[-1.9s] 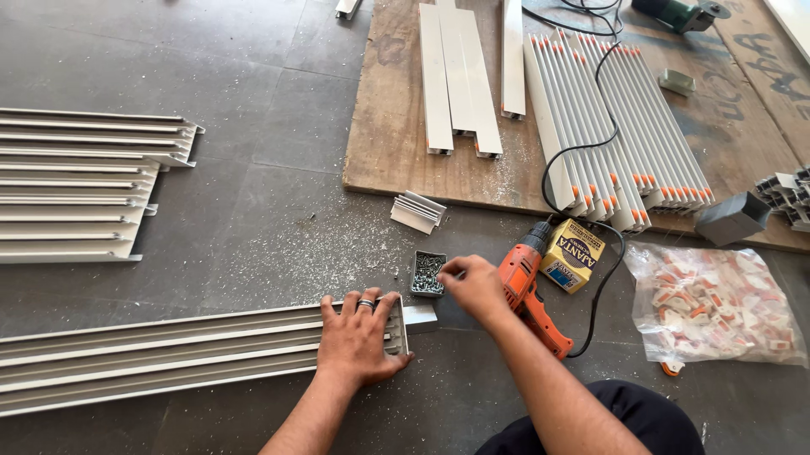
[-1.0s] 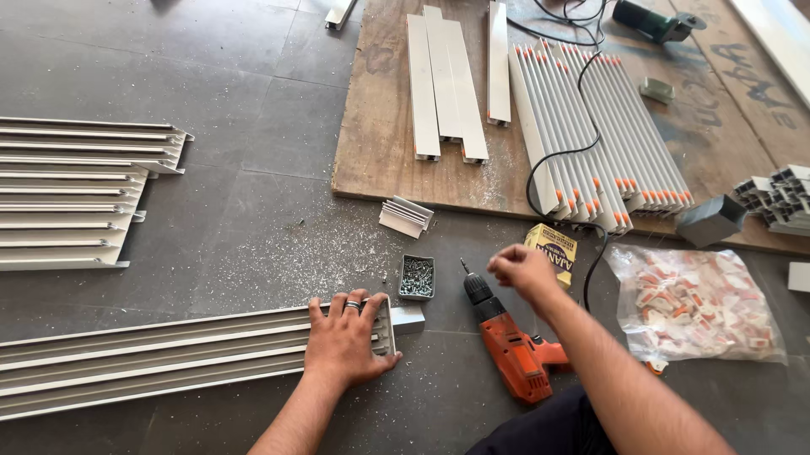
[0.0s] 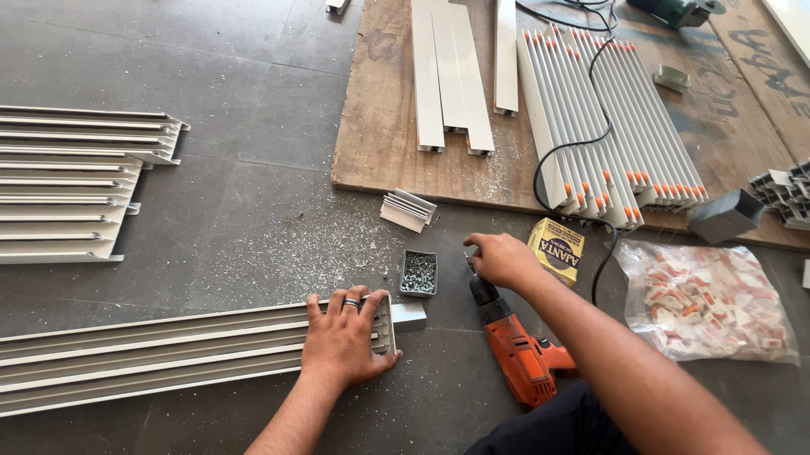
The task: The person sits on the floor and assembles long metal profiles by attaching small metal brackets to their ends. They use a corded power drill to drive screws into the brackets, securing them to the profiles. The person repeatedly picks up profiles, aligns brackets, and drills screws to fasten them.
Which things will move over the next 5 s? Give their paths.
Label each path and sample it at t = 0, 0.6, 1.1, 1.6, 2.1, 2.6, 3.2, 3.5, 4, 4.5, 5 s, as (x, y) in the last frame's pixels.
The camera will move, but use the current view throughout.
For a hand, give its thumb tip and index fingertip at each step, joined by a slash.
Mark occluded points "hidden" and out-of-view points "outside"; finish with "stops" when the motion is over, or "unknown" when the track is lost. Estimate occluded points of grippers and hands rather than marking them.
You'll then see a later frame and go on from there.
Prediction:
orange corded power drill: (516, 351) (511, 344) (569, 291) (454, 277) (428, 275) (413, 286) (405, 274) (403, 276) stops
right hand: (476, 261)/(467, 244) (552, 364)/(524, 323) (564, 337)/(570, 288) (476, 323)/(487, 309) (457, 315)/(466, 307) (446, 320)/(451, 297) (447, 307)/(458, 295) (446, 306)/(462, 300) (447, 304)/(461, 297) (444, 305)/(456, 295) (444, 304)/(455, 291)

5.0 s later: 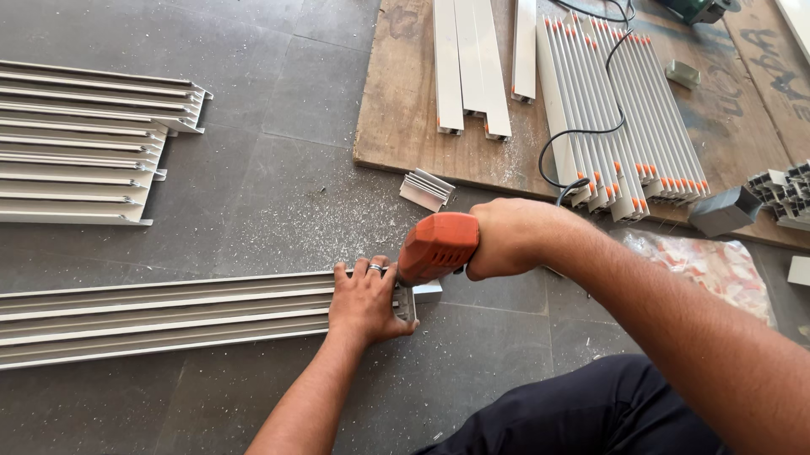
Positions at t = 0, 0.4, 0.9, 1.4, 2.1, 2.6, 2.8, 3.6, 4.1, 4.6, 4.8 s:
orange corded power drill: (438, 249) (435, 249) (434, 253) (461, 246) (533, 283) (564, 247) (572, 238) (507, 270) (499, 273) (500, 289) (512, 281)
small metal screw: hidden hidden hidden hidden hidden hidden hidden (357, 245) (363, 252) (366, 267) (379, 257)
left hand: (412, 331)/(395, 263) (410, 331)/(393, 262) (412, 332)/(390, 256) (418, 338)/(389, 249) (406, 336)/(387, 247) (427, 255)/(424, 246) (426, 256)/(423, 245) (343, 237)/(357, 242) (348, 250)/(358, 253) (359, 253)/(359, 266) (329, 239)/(363, 259)
right hand: (481, 274)/(489, 264) (479, 274)/(486, 261) (480, 276)/(484, 264) (497, 283)/(498, 262) (532, 331)/(526, 318) (555, 271)/(535, 269) (563, 262)/(543, 258) (511, 315)/(484, 302) (501, 315)/(477, 304) (497, 333)/(480, 314) (512, 328)/(490, 309)

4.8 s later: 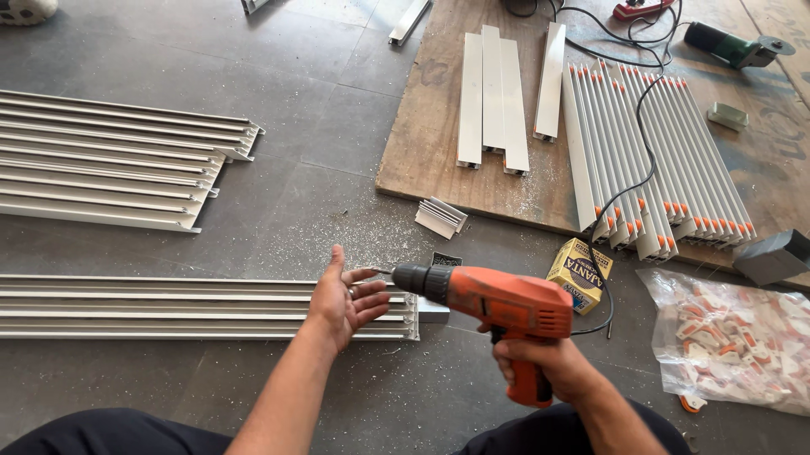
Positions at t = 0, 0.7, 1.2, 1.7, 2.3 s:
orange corded power drill: (505, 302) (496, 289) (460, 289) (450, 310) (513, 260)
small metal screw: (377, 270) (403, 318) hidden hidden hidden
left hand: (340, 255)/(371, 276) (424, 352)/(390, 277) (420, 342)/(389, 281) (419, 348)/(390, 279) (423, 349)/(397, 273)
right hand: (500, 348)/(484, 330) (519, 339)/(503, 316) (484, 334)/(491, 323) (483, 347)/(482, 320) (518, 312)/(514, 301)

